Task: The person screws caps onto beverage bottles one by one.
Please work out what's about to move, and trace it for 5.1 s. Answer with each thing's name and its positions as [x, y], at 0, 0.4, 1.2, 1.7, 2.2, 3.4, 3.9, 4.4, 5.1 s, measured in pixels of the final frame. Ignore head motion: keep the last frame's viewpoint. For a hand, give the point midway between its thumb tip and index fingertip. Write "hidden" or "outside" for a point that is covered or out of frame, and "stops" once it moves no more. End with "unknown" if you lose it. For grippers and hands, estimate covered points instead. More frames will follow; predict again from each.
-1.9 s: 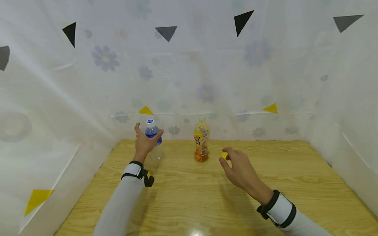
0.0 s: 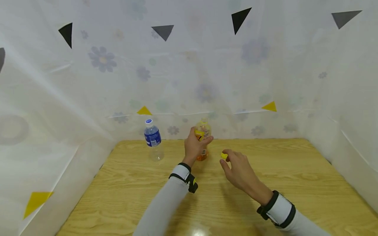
orange drink bottle with yellow label: [202, 141] [205, 149] [204, 157] stops
yellow bottle cap: [224, 156] [225, 156] [225, 156] [224, 156] [224, 155] [224, 153] [232, 134] [230, 147] [228, 159]
left hand: [208, 132] [212, 141] [211, 153] [209, 153] [209, 154] stops
right hand: [222, 157] [226, 159] [226, 159] [224, 157] [223, 131] [228, 154] [230, 133] [230, 147] [228, 161]

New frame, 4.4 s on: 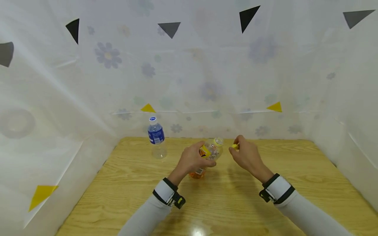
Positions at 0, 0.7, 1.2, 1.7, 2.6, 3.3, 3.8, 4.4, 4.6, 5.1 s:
yellow bottle cap: [234, 146] [232, 159] [232, 147] [224, 137] [222, 141] stops
right hand: [234, 146] [232, 160] [234, 147] [226, 138] [221, 142] [221, 142] [221, 139] [222, 142] stops

